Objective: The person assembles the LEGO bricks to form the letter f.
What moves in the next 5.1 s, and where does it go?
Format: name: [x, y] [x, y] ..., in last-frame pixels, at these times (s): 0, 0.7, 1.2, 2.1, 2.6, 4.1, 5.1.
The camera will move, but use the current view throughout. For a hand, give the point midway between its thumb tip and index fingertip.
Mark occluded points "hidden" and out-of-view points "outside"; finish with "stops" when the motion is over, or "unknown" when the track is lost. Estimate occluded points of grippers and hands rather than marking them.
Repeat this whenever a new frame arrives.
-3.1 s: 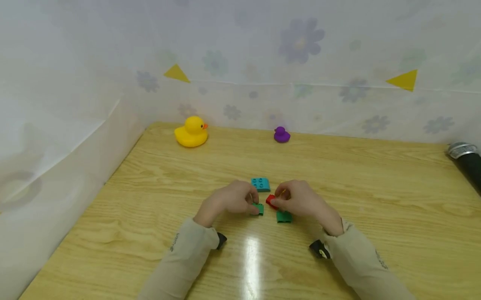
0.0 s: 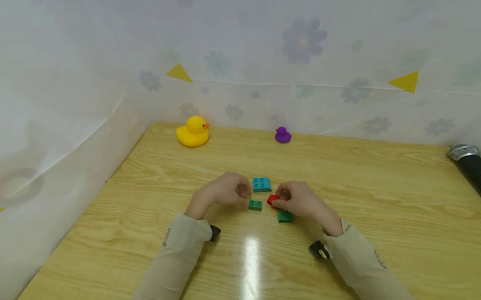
small green LEGO brick: [256, 205] [256, 205] [256, 206] [259, 201] [258, 199] [258, 177] [261, 180]
small red LEGO brick: [273, 200] [275, 202] [275, 201] [277, 198] [278, 188] [281, 174] [277, 177]
left hand: [252, 200] [254, 203] [257, 206] [258, 202] [258, 199] [263, 179] [265, 181]
right hand: [276, 201] [278, 203] [278, 203] [279, 199] [281, 184] [282, 176] [279, 177]

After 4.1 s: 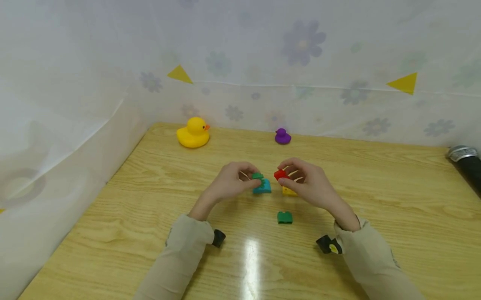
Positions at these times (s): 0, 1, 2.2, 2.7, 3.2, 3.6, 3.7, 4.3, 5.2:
small green LEGO brick: [258, 178] [260, 181] [266, 186] [266, 184] [267, 182] [267, 183] [267, 183] [269, 183] [271, 194]
small red LEGO brick: [280, 175] [276, 178] [276, 183] [277, 182] [277, 181] [276, 182] [277, 181] [278, 181] [271, 183]
left hand: [262, 180] [264, 182] [268, 186] [268, 184] [268, 181] [268, 182] [269, 182] [272, 182] [272, 189]
right hand: [281, 176] [278, 178] [277, 182] [278, 183] [279, 180] [279, 181] [279, 181] [281, 180] [274, 185]

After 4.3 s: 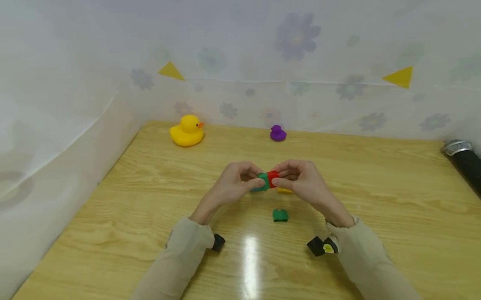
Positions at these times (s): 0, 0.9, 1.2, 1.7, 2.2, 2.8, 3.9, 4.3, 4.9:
small green LEGO brick: [264, 181] [266, 192] [265, 198] [263, 203] [263, 206] stops
small red LEGO brick: [273, 178] [266, 181] [264, 189] [264, 193] [262, 198] stops
left hand: [266, 180] [266, 187] [266, 193] [265, 198] [263, 198] [262, 197] [265, 200] stops
right hand: [275, 177] [268, 183] [267, 191] [268, 197] [268, 195] [270, 197] [268, 201] [276, 186] [288, 181]

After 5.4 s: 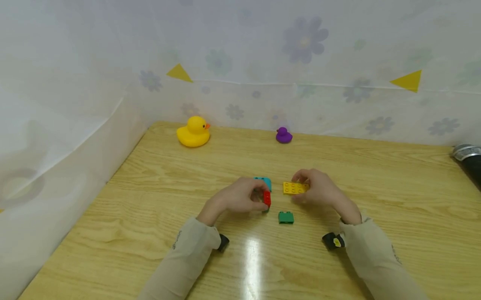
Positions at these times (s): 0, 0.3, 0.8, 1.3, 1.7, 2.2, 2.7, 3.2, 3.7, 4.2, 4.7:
long yellow LEGO brick: [295, 188] [295, 189] [292, 181] [277, 187] [272, 194] stops
right hand: [294, 190] [296, 193] [294, 183] [279, 190] [274, 197] stops

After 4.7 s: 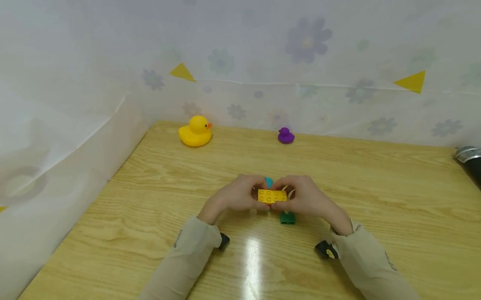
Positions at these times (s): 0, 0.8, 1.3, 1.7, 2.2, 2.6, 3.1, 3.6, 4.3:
right hand: [274, 199] [277, 196] [283, 203] [285, 215] stops

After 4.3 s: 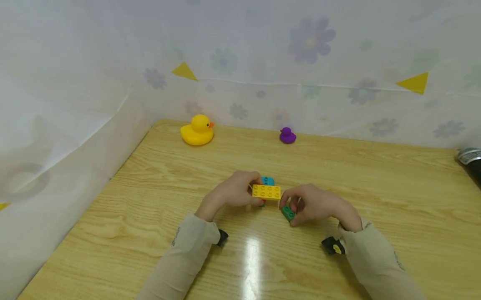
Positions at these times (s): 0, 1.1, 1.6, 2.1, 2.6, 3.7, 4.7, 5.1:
long yellow LEGO brick: [267, 193] [269, 193] [272, 195] [273, 196] [274, 196] [274, 196] [275, 196] [275, 200]
small green LEGO brick: [289, 213] [292, 182] [286, 184] [277, 188] [274, 191] stops
left hand: [265, 196] [267, 197] [271, 200] [275, 199] [275, 201] [273, 202] [275, 202] [268, 198]
right hand: [288, 216] [292, 183] [287, 187] [278, 191] [274, 194] [274, 194] [272, 196] [273, 192]

